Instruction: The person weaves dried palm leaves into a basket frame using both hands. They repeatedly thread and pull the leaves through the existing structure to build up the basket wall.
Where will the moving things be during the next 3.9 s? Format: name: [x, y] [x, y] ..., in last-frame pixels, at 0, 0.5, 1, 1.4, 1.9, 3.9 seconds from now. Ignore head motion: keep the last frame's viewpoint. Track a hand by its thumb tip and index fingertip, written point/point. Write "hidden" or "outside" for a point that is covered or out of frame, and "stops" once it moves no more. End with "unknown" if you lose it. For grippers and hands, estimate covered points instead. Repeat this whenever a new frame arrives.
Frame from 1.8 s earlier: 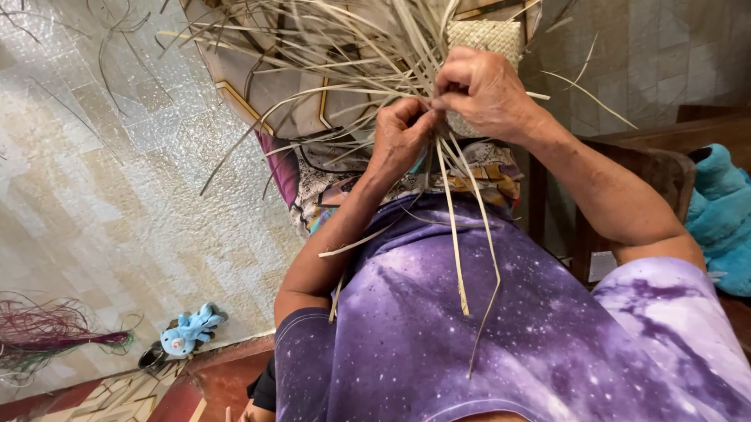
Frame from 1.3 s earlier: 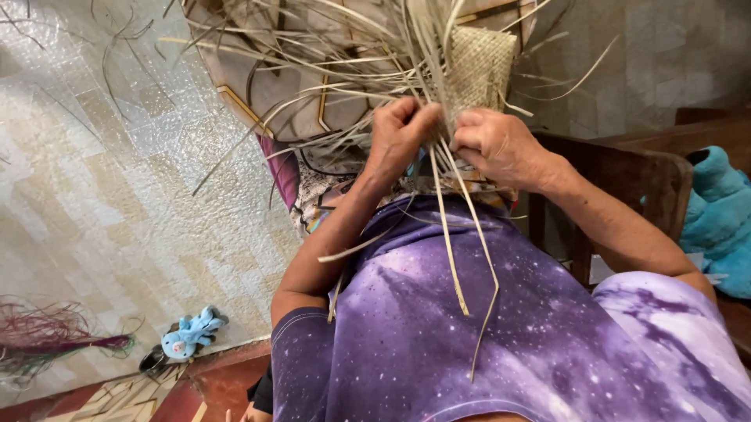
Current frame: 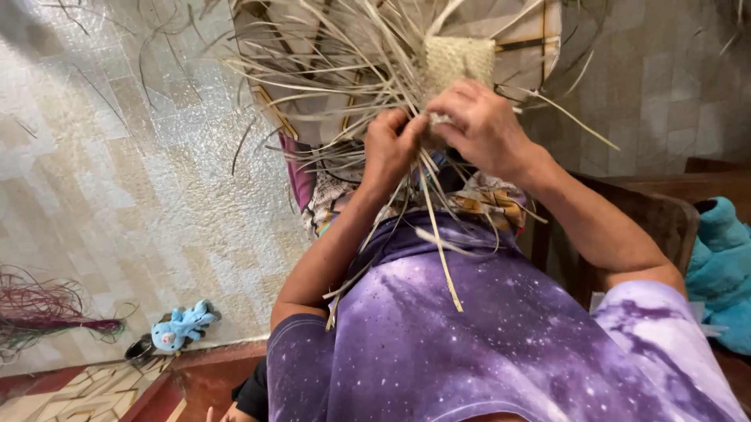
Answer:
left hand: [427, 118]/[415, 132] [425, 112]/[423, 110] [419, 113]/[411, 109] [419, 113]/[413, 107] [417, 102]/[405, 127] [390, 119]/[392, 119]
right hand: [431, 125]/[428, 110] [434, 109]/[432, 95] [432, 107]/[431, 96] [425, 102]/[416, 94] [411, 119]/[414, 116] [493, 100]/[498, 93]

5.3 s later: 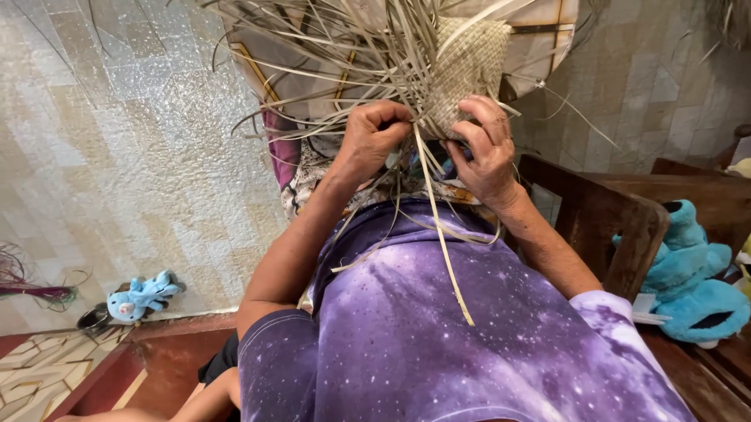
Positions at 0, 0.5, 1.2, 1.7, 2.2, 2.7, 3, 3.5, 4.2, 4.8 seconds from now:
partly woven palm-leaf basket with loose strands: [460, 77] [470, 80] [469, 81] [474, 82] [473, 82] [475, 83] [472, 87] [477, 110] [475, 91] [470, 88]
left hand: [412, 123]/[415, 117] [417, 132]/[429, 123] [428, 130]/[431, 125] [431, 121]/[428, 129] [430, 122]/[431, 129] [435, 128]/[434, 128] [427, 135]/[424, 137] [437, 137]/[431, 144] [433, 124]/[428, 133] [424, 120]/[427, 126]
right hand: [441, 134]/[452, 125] [414, 113]/[419, 107] [418, 107]/[424, 108] [443, 133]/[442, 117] [444, 132]/[437, 117] [435, 121]/[434, 120] [426, 87]/[422, 103] [430, 56]/[443, 61] [432, 118]/[433, 110] [439, 147]/[443, 153]

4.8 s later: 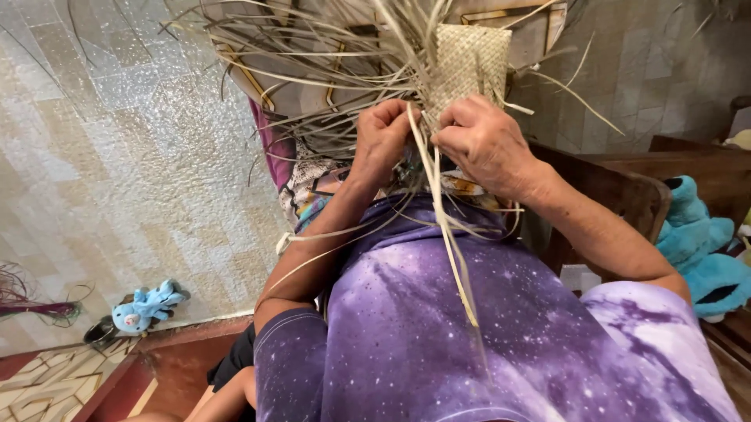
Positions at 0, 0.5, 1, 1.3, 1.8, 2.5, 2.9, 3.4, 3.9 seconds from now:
partly woven palm-leaf basket with loose strands: [464, 77] [461, 76] [460, 84] [469, 96] [467, 88] [471, 82] [455, 65] [443, 62] [434, 50]
left hand: [419, 112]/[423, 119] [429, 122]/[426, 130] [430, 124]/[426, 134] [433, 130]/[428, 141] [434, 120]/[433, 124] [436, 115]/[432, 127] [426, 96]/[423, 99] [410, 91]/[405, 99] [406, 74]/[402, 76]
right hand: [435, 139]/[440, 145] [446, 130]/[443, 110] [414, 98]/[419, 103] [415, 50]/[424, 58] [430, 116]/[430, 111] [446, 153]/[441, 132] [413, 159]/[419, 132] [645, 54]/[750, 30] [427, 143]/[446, 126]

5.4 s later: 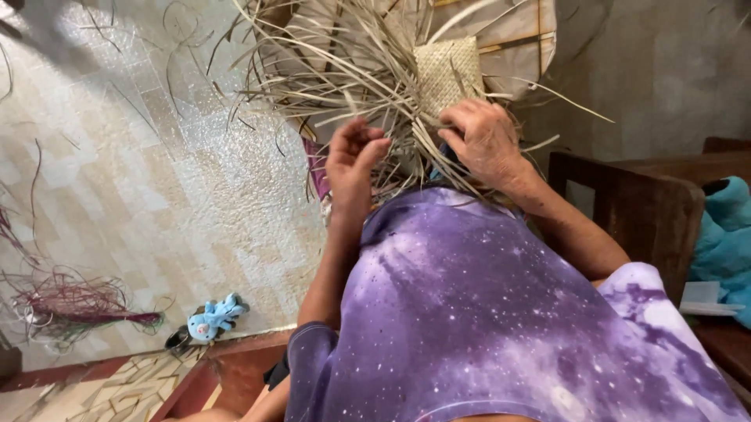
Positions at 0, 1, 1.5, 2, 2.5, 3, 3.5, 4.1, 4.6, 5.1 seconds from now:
partly woven palm-leaf basket with loose strands: [446, 89] [444, 115] [446, 130] [430, 138] [449, 107] [448, 104] [460, 100] [450, 100] stops
left hand: [371, 148]/[360, 118] [424, 138]/[406, 155] [426, 147]/[412, 130] [401, 88]/[321, 61] [333, 3]/outside [343, 98]/[342, 108] [427, 122]/[421, 127] [407, 116]/[410, 125] [420, 127]/[415, 139] [430, 126]/[421, 132]
right hand: [441, 130]/[440, 120] [410, 29]/[406, 19] [465, 78]/[463, 91] [454, 116]/[454, 117] [473, 45]/[489, 69] [475, 41]/[487, 61] [496, 95]/[498, 97] [448, 160]/[450, 157] [437, 143]/[433, 139] [433, 133]/[425, 126]

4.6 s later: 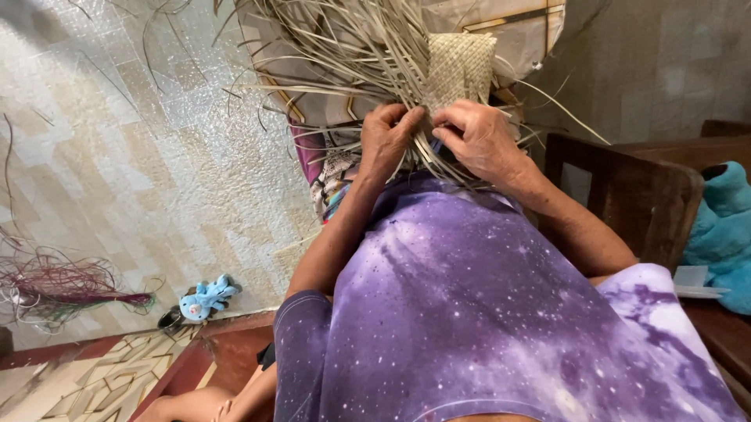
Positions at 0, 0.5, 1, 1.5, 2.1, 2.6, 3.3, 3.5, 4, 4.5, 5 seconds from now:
partly woven palm-leaf basket with loose strands: [452, 82] [449, 78] [437, 71] [439, 77] [444, 78] [446, 75] [444, 75] [444, 74] [445, 78] stops
left hand: [419, 109]/[412, 121] [430, 108]/[419, 115] [414, 100]/[403, 102] [409, 105]/[401, 102] [407, 92]/[405, 102] [415, 179]/[414, 192] [408, 123]/[407, 125] [409, 122]/[407, 125] [413, 120]/[413, 124] stops
right hand: [436, 127]/[432, 123] [433, 116]/[424, 109] [416, 109]/[401, 92] [420, 100]/[406, 100] [358, 188]/[359, 187] [442, 94]/[433, 79] [441, 110]/[427, 90] [440, 108]/[425, 91] [407, 112]/[406, 113] [406, 107]/[417, 110] [409, 116]/[416, 119]

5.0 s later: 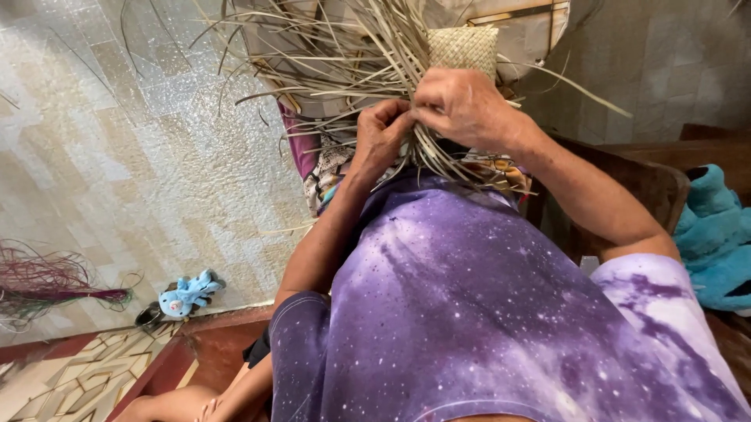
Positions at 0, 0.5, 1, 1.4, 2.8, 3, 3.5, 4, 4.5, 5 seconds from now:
left hand: [418, 112]/[416, 121] [420, 111]/[422, 116] [426, 116]/[424, 113] [429, 113]/[430, 111] [418, 107]/[420, 106] [417, 107]/[416, 112] [414, 107]/[417, 118] [426, 109]/[416, 128] [425, 113]/[421, 122] [424, 114]/[412, 124]
right hand: [415, 110]/[421, 113] [430, 133]/[435, 132] [437, 128]/[436, 130] [437, 118]/[436, 115] [421, 87]/[439, 96] [410, 90]/[420, 97] [434, 120]/[436, 125] [446, 121]/[454, 120] [442, 126]/[441, 134] [440, 101]/[418, 99]

